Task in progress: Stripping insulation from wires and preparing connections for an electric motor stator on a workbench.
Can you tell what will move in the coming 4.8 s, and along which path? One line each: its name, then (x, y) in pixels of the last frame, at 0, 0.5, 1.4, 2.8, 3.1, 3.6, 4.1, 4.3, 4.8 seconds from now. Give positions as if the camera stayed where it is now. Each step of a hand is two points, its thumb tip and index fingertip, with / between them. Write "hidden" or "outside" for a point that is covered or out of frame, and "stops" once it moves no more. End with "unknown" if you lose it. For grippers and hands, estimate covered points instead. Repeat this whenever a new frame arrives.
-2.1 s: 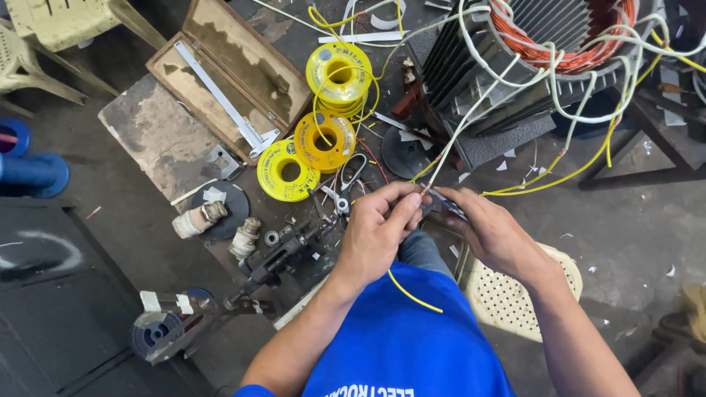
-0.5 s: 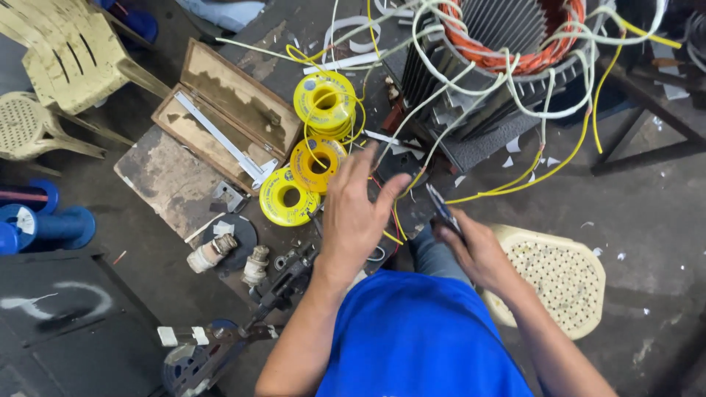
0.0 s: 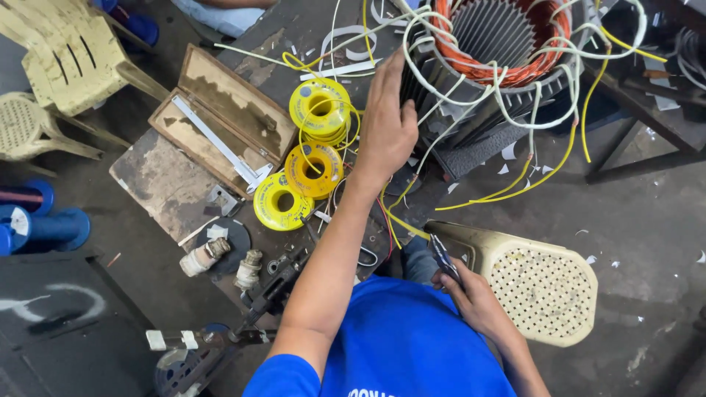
dark-handled wire stripper: (443, 260) (444, 260) (459, 272) (450, 228) (448, 228) (450, 230) (446, 225) (442, 238) (448, 221)
finned motor stator with copper windings and lead wires: (491, 68) (496, 69) (500, 80) stops
left hand: (407, 103)/(403, 50) (406, 101)/(410, 52) (425, 187)/(430, 180) (411, 216)/(415, 201) (412, 213)/(415, 200) (414, 211)/(421, 206) (366, 164)/(366, 142) (367, 154)/(364, 139) (409, 201)/(420, 200)
right hand: (443, 277)/(434, 273) (445, 277)/(436, 265) (451, 296)/(447, 287) (445, 245)/(442, 209) (444, 246)/(440, 210) (450, 238)/(440, 217) (447, 246)/(440, 220) (444, 256)/(436, 232) (446, 236)/(434, 209)

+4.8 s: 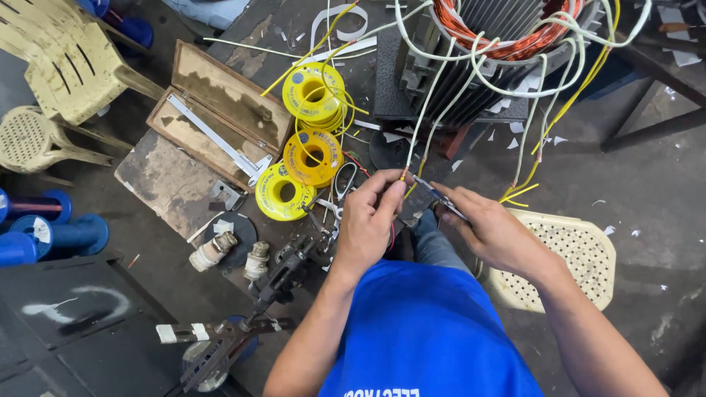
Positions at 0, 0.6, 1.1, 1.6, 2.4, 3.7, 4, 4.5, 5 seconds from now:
dark-handled wire stripper: (445, 201) (442, 192) (439, 185) (433, 209) (448, 207) (468, 168) (473, 160) (522, 179) (491, 172)
left hand: (400, 183)/(413, 182) (402, 178)/(421, 180) (395, 179)/(412, 183) (387, 151)/(397, 152) (375, 94)/(381, 90) (430, 138)/(441, 141) (408, 110)/(414, 110) (411, 103)/(418, 89) (434, 119)/(441, 110)
right hand: (443, 217)/(430, 190) (437, 203)/(426, 182) (435, 194)/(425, 171) (434, 223)/(424, 204) (449, 226)/(437, 206) (465, 182)/(456, 170) (468, 176)/(459, 151) (519, 197)/(507, 154) (489, 192)/(470, 188)

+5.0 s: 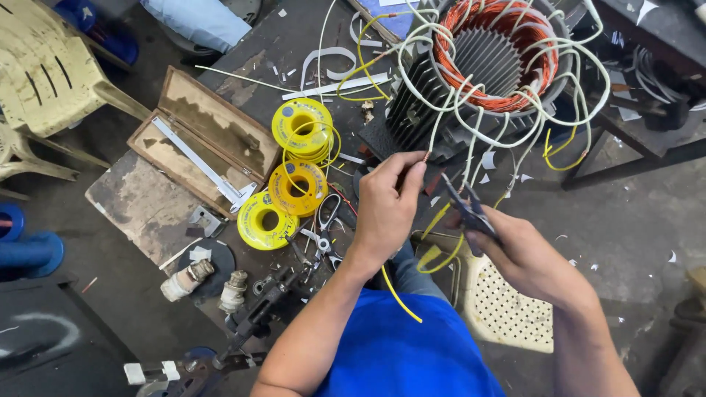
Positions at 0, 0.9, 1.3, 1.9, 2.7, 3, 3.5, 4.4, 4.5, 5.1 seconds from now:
dark-handled wire stripper: (472, 214) (449, 183) (450, 185) (449, 186) (444, 181) (461, 205) (449, 258) (537, 212) (493, 211) (455, 165)
left hand: (422, 164)/(428, 156) (413, 160)/(425, 161) (414, 167)/(422, 162) (410, 166)/(422, 164) (408, 165)/(420, 162) (411, 158)/(415, 150) (386, 109)/(387, 94) (442, 180)/(429, 142) (434, 181)/(440, 179) (429, 127)/(436, 125)
right hand: (470, 232)/(453, 228) (449, 201)/(446, 190) (447, 195)/(445, 178) (448, 201)/(441, 174) (443, 200)/(433, 170) (454, 224)/(441, 194) (442, 275)/(428, 261) (521, 230)/(501, 217) (487, 231)/(473, 201) (444, 188)/(444, 182)

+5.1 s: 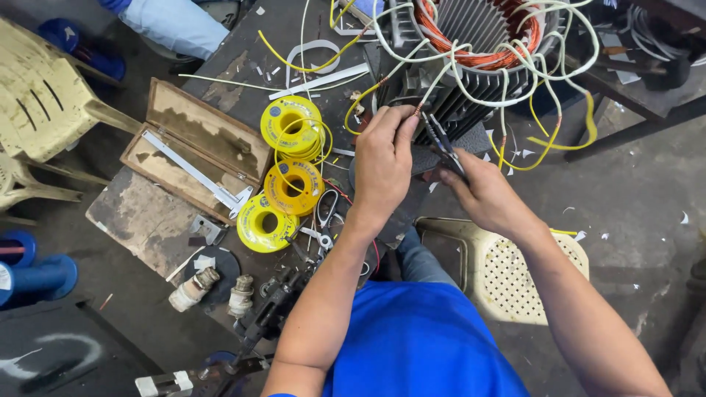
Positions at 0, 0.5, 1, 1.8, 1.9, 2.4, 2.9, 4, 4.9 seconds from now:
dark-handled wire stripper: (445, 149) (436, 138) (435, 135) (426, 210) (423, 227) (419, 249) (414, 260) (407, 262) (428, 243)
finned motor stator with copper windings and lead wires: (469, 57) (469, 57) (469, 57) (469, 57) (469, 57) (469, 57) (469, 57) (454, 49) (452, 50)
left hand: (412, 113)/(420, 110) (408, 109)/(416, 107) (404, 106)/(410, 108) (362, 96)/(362, 80) (378, 93)/(380, 78) (385, 98)/(388, 104) (389, 97)/(391, 94) (406, 132)/(408, 117) (410, 109)/(402, 89)
right hand: (436, 174)/(435, 167) (429, 164)/(424, 150) (424, 156)/(423, 150) (427, 228)/(420, 218) (420, 244)/(413, 233) (417, 265)/(413, 267) (413, 271)/(406, 260) (406, 271)/(402, 253) (426, 257)/(419, 242)

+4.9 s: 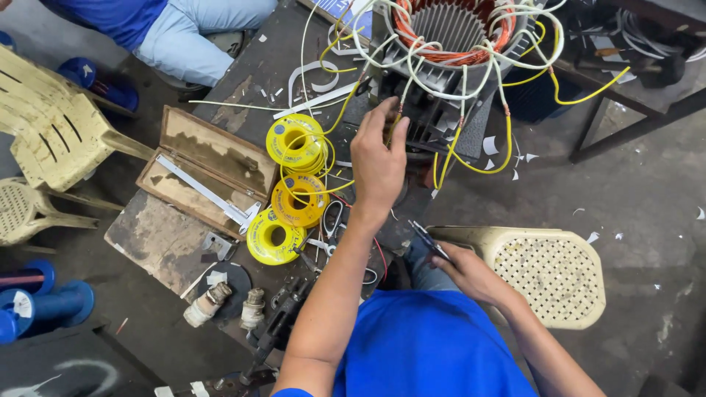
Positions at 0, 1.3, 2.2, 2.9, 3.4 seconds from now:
dark-handled wire stripper: (432, 245) (437, 204) (385, 143) (379, 198) (401, 201)
left hand: (404, 117)/(396, 99) (394, 118)/(392, 109) (372, 103)/(371, 103) (385, 110)/(385, 109) (374, 135)/(375, 138)
right hand: (432, 260)/(425, 247) (421, 222)/(413, 226) (373, 146)/(364, 148) (365, 230)/(373, 193) (550, 224)/(545, 187)

